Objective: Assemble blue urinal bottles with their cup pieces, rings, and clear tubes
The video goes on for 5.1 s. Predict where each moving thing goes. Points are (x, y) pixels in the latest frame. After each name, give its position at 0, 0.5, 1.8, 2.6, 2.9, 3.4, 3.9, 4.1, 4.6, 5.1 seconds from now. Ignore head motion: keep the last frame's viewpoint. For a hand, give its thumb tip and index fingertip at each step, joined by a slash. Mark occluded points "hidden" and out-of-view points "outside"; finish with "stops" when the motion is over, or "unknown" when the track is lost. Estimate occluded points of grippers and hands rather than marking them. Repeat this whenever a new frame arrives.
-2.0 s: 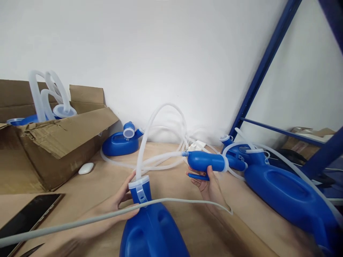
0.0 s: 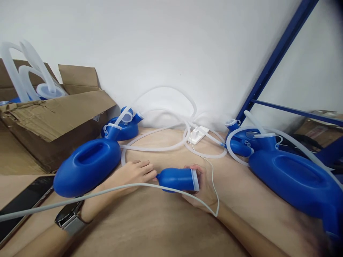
clear corrugated tube with bottle cap: (189, 99) (184, 100) (187, 104) (189, 106) (190, 108) (189, 110) stops
translucent lid with strap: (195, 180) (194, 172) (195, 174) (193, 170) (193, 169) (195, 169) (195, 168) (197, 167) (195, 169) (197, 172)
left hand: (149, 178)/(150, 172) (149, 179)/(148, 173) (156, 175)/(146, 186) (153, 186)/(148, 186) (155, 185)/(151, 187) (159, 182)/(145, 191) (158, 182)/(145, 190) (155, 182)/(145, 190) (159, 179)/(160, 178) (163, 178)/(151, 186)
right hand: (181, 190)/(190, 169) (181, 177)/(187, 161) (184, 178)/(187, 165) (183, 171)/(184, 163) (184, 169)/(184, 164) (187, 171)/(184, 162) (187, 170)/(184, 161) (188, 166)/(185, 161) (185, 173)/(186, 160) (183, 175)/(190, 163)

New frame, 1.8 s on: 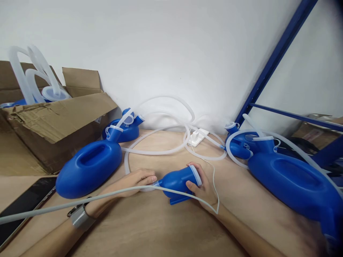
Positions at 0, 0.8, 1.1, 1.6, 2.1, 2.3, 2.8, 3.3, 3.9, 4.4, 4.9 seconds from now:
blue cup piece with handle: (178, 183) (177, 182) (177, 181) (179, 183) (179, 183) (181, 179) (178, 178) (179, 178) (180, 176) (180, 181) (179, 181)
clear corrugated tube with bottle cap: (189, 108) (190, 110) (192, 112) (190, 114) (190, 115) (191, 116) (188, 115) (189, 115) stops
left hand: (157, 177)/(147, 187) (154, 188)/(149, 188) (157, 186)/(152, 188) (160, 184)/(146, 193) (159, 184)/(146, 192) (156, 183)/(146, 192) (161, 181)/(161, 179) (164, 179)/(152, 187) (163, 179)/(158, 172) (164, 188)/(164, 176) (170, 189)/(160, 185)
right hand: (185, 179)/(188, 167) (184, 173)/(184, 165) (185, 171)/(184, 165) (188, 173)/(184, 164) (187, 172)/(184, 163) (189, 168)/(186, 163) (186, 175)/(187, 162) (183, 177)/(190, 165) (186, 174)/(192, 164) (184, 178)/(188, 165) (185, 175)/(188, 164)

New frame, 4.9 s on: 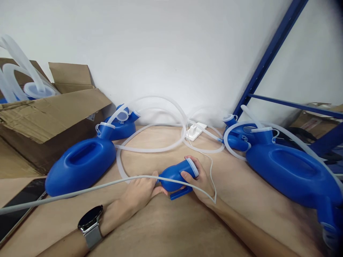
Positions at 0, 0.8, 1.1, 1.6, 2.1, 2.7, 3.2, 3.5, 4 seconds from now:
blue cup piece with handle: (176, 176) (179, 167) (170, 179) (166, 179) (158, 171) (159, 176) (157, 172) (157, 172) (154, 172)
translucent lid with strap: (193, 168) (199, 166) (191, 175) (188, 174) (179, 165) (176, 165) (174, 161) (173, 160) (171, 162)
left hand: (167, 184)/(158, 181) (161, 180)/(153, 159) (164, 192)/(157, 157) (166, 189)/(160, 166) (159, 180)/(152, 158) (163, 190)/(158, 162) (161, 187)/(156, 161) (160, 184)/(156, 160) (158, 183)/(153, 160)
right hand: (181, 170)/(185, 159) (187, 161)/(190, 155) (178, 178)/(183, 166) (173, 181)/(183, 167) (171, 176)/(175, 159) (172, 178)/(172, 161) (168, 178)/(171, 167) (173, 173)/(169, 180) (174, 172)/(175, 163)

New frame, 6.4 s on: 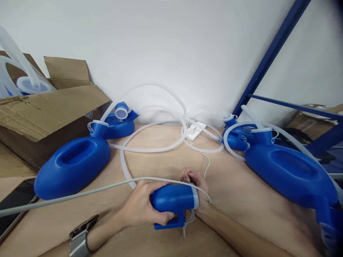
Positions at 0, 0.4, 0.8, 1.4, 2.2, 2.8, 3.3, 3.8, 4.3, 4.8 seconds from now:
blue cup piece with handle: (173, 199) (172, 199) (171, 195) (159, 174) (155, 164) (163, 161) (171, 165) (173, 161) (173, 165) (174, 167)
translucent lid with strap: (196, 197) (196, 197) (196, 192) (192, 182) (185, 186) (184, 178) (184, 171) stops
white plastic ring: hidden hidden hidden (176, 163) (166, 152) (163, 145) (159, 154) (156, 161) stops
left hand: (171, 216)/(173, 189) (170, 216)/(171, 187) (170, 210)/(170, 186) (162, 188)/(155, 162) (156, 175)/(142, 154) (160, 174)/(150, 158) (163, 161)/(154, 161) (169, 160)/(150, 171) (164, 161)/(145, 169) (160, 155)/(146, 170)
right hand: (188, 172)/(191, 183) (187, 172)/(190, 183) (190, 168)/(194, 179) (192, 157)/(192, 168) (174, 158)/(172, 169) (165, 178)/(175, 146) (173, 176)/(177, 153) (177, 170)/(180, 156) (176, 170)/(176, 157) (174, 180)/(176, 161)

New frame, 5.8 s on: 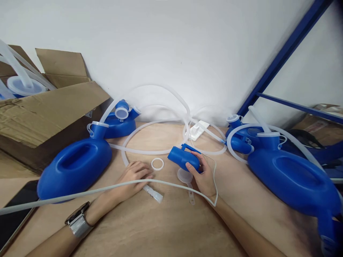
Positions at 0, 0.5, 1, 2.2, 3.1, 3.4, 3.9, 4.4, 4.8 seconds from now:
large blue urinal bottle: (76, 167) (72, 167) (90, 174) (104, 177) (108, 176) (106, 177) (106, 174) stops
blue cup piece with handle: (184, 159) (186, 160) (195, 156) (190, 160) stops
clear corrugated tube with bottle cap: (184, 103) (184, 103) (198, 98) (219, 103) (228, 104) (230, 104) (231, 103) stops
left hand: (148, 176)/(152, 172) (111, 145)/(102, 131) (117, 145)/(108, 133) (127, 149)/(126, 140) (127, 148)/(137, 133) (131, 153)/(137, 135) (131, 151)/(137, 135) (130, 152)/(138, 136) (137, 149)/(140, 136)
right hand: (186, 162)/(189, 152) (187, 161)/(189, 152) (199, 154)/(198, 150) (151, 153)/(149, 139) (134, 154)/(137, 133) stops

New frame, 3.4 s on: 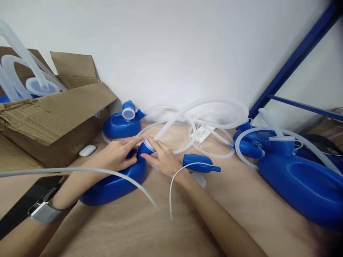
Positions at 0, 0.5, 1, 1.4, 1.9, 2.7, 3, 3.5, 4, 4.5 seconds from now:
large blue urinal bottle: (114, 177) (113, 173) (114, 175) (113, 173) (114, 174) (113, 174) (115, 173) (117, 174) (117, 173) (122, 167)
clear corrugated tube with bottle cap: (241, 106) (243, 105) (245, 106) (245, 106) (247, 109) (248, 109) (252, 113) (267, 128) (273, 185) (280, 215)
left hand: (137, 153)/(143, 135) (138, 151)/(143, 135) (137, 153)/(145, 136) (144, 150)/(146, 137) (141, 144)/(145, 138) (141, 139)/(141, 135) (142, 139)/(140, 129) (144, 142)/(140, 148) (146, 143)/(141, 149) (150, 150)/(154, 134)
right hand: (142, 155)/(145, 134) (142, 156)/(145, 135) (141, 157)/(145, 135) (143, 156)/(144, 135) (141, 158)/(145, 136) (141, 158)/(145, 139) (142, 151)/(145, 141) (144, 148)/(148, 144) (146, 166)/(149, 143) (156, 162)/(153, 149)

